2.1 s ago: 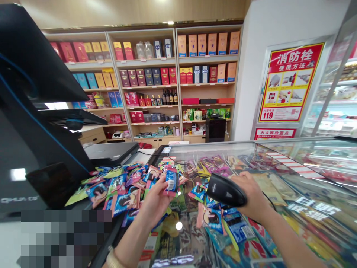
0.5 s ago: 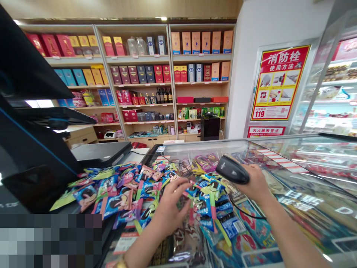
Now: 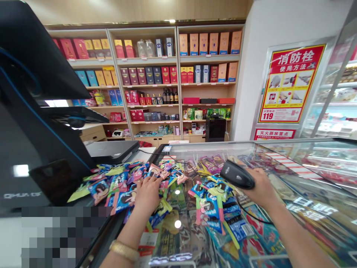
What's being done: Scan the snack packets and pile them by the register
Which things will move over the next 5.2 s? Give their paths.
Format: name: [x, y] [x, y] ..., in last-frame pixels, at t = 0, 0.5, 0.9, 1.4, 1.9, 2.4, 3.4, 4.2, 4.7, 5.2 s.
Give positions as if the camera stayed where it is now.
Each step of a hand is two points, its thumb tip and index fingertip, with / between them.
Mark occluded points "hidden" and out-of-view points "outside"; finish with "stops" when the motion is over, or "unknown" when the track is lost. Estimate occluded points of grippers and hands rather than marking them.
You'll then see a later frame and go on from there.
black handheld barcode scanner: [237, 175] [233, 184] [225, 193] [225, 192] [239, 173] [241, 171] [227, 191] [220, 197] [237, 177] [241, 173]
blue snack packet with pink ends: [153, 177] [170, 176] [181, 183] [182, 185] [198, 192] [201, 194] hidden hidden hidden hidden
blue snack packet with green ends: hidden hidden hidden hidden hidden hidden [175, 185] [180, 190] [184, 180] [199, 192]
left hand: [154, 194]/[163, 181] [168, 174]/[171, 175] [177, 180]/[185, 180] [179, 183]/[185, 181] [197, 200]/[197, 186] [197, 202]/[200, 187] [171, 183]/[171, 179] [184, 189]/[185, 185] [186, 184]/[187, 176] [196, 199]/[200, 184]
right hand: [239, 181]/[238, 177] [236, 188]/[235, 188] [228, 196]/[227, 195] [227, 197]/[227, 195] [241, 181]/[241, 178] [243, 178]/[241, 171] [230, 194]/[228, 192] [220, 201]/[225, 200] [239, 184]/[237, 180] [241, 180]/[241, 175]

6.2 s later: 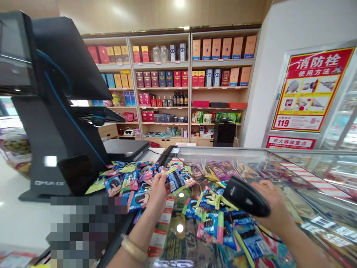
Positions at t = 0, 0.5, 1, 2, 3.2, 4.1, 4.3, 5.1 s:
black handheld barcode scanner: [245, 197] [224, 217] [223, 214] [251, 181] [242, 191] [234, 203] [242, 193] [249, 180]
blue snack packet with green ends: [175, 180] hidden hidden [203, 190] hidden hidden hidden hidden
blue snack packet with peach ends: hidden hidden hidden hidden [183, 177] [190, 189] [190, 187] [222, 192]
right hand: [247, 201]/[244, 198] [224, 218]/[223, 212] [227, 215]/[225, 212] [253, 189]/[255, 187] [247, 198]/[243, 193] [236, 206]/[237, 206] [246, 199]/[244, 197] [251, 188]/[251, 184]

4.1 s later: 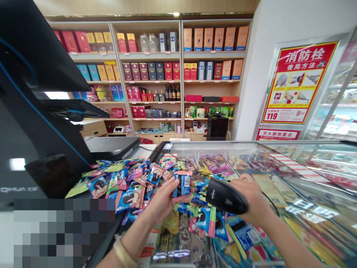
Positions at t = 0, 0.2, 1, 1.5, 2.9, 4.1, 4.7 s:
black handheld barcode scanner: [226, 197] [233, 185] [240, 173] [241, 175] [228, 197] [250, 170] [245, 172]
blue snack packet with peach ends: [182, 185] [182, 183] [214, 186] [212, 188] hidden hidden hidden
blue snack packet with peach ends: hidden hidden hidden [156, 173] [178, 181] [213, 187] [215, 190]
left hand: [182, 181]/[187, 178] [183, 181]/[187, 176] [212, 192]/[220, 177] [160, 177]/[154, 163] [180, 177]/[183, 172] [207, 189]/[210, 174] [164, 195]/[167, 174]
right hand: [228, 199]/[229, 199] [238, 191]/[235, 189] [242, 180]/[242, 177] [241, 181]/[242, 179] [229, 199]/[229, 198] [252, 177]/[251, 171] [246, 179]/[247, 174]

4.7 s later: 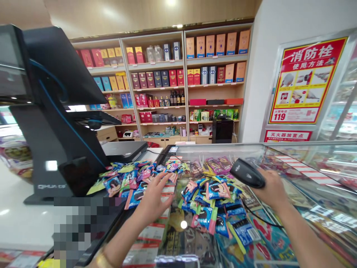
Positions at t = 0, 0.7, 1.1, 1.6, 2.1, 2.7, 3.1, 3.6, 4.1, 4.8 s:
black handheld barcode scanner: [247, 173] [243, 177] [239, 181] [226, 193] [225, 194] [246, 177] [244, 178] [242, 180] [232, 194] [223, 200]
blue snack packet with peach ends: [137, 196] [142, 190] [177, 172] [187, 183] [187, 182] [198, 188] [194, 189] [194, 189] [194, 189] hidden
blue snack packet with purple ends: [147, 208] [147, 208] [147, 208] [147, 208] [147, 208] [147, 208] [148, 198] [153, 198] [165, 178] [183, 187]
left hand: [170, 194]/[173, 175] [149, 193]/[152, 178] [175, 171]/[180, 170] [189, 184]/[188, 178] [189, 184]/[189, 177] [198, 198]/[206, 184] [153, 218]/[159, 191] [154, 211]/[156, 200] [166, 174]/[174, 177] [186, 184]/[186, 183]
right hand: [248, 180]/[249, 175] [246, 183]/[245, 180] [241, 186]/[240, 185] [230, 196]/[229, 196] [231, 198]/[228, 196] [246, 183]/[245, 177] [246, 185]/[243, 180] [246, 186]/[242, 180] [234, 196]/[232, 194] [225, 202]/[221, 197]

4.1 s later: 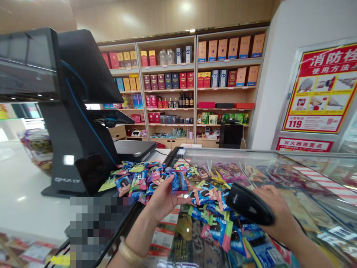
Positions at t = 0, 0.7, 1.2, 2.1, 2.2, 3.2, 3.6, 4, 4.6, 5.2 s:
black handheld barcode scanner: [249, 205] [239, 211] [236, 209] [263, 182] [264, 181] [258, 185] [255, 184] [254, 186] [244, 205] [240, 206]
blue snack packet with purple ends: [178, 181] [197, 193] [197, 193] [207, 194] [208, 192] hidden hidden hidden hidden hidden
blue snack packet with green ends: hidden hidden hidden hidden hidden [189, 170] [187, 182] [185, 176] [196, 192] [196, 191]
left hand: [177, 176]/[185, 180] [198, 189]/[197, 188] [198, 188]/[199, 187] [206, 194]/[205, 182] [207, 193]/[207, 182] [194, 175]/[189, 171] [186, 188]/[186, 184] [186, 173]/[188, 172] [197, 186]/[199, 187] [198, 185]/[201, 186]
right hand: [251, 207]/[249, 205] [241, 213]/[237, 207] [241, 214]/[232, 202] [266, 191]/[265, 187] [267, 190]/[266, 185] [259, 191]/[260, 187] [258, 193]/[255, 185] [257, 192]/[254, 185] [248, 207]/[246, 207] [245, 210]/[244, 208]

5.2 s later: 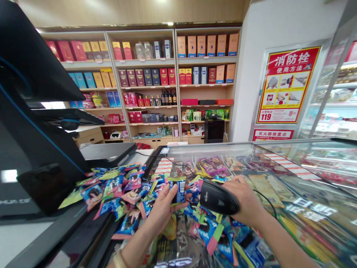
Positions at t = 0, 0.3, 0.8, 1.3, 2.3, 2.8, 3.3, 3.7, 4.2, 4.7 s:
black handheld barcode scanner: [219, 198] [234, 179] [236, 174] [233, 176] [217, 199] [216, 198] [243, 173] [244, 171] [242, 173] [234, 181]
blue snack packet with green ends: [177, 191] [182, 184] [209, 187] hidden hidden hidden hidden hidden hidden hidden
blue snack packet with purple ends: hidden hidden [160, 189] [162, 189] [172, 185] [176, 188] [193, 187] [206, 198] stops
left hand: [178, 185]/[182, 185] [181, 184]/[184, 174] [214, 192]/[214, 174] [156, 201]/[165, 180] [172, 179]/[175, 177] [181, 184]/[182, 183] [191, 195]/[194, 179] [206, 214]/[213, 191] [169, 184]/[172, 172] [164, 188]/[163, 175]
right hand: [223, 201]/[222, 200] [235, 184]/[235, 181] [236, 181]/[237, 176] [235, 181]/[233, 174] [221, 200]/[218, 200] [222, 202]/[219, 200] [244, 180]/[242, 173] [248, 179]/[246, 175] [243, 180]/[242, 172] [236, 186]/[233, 181]

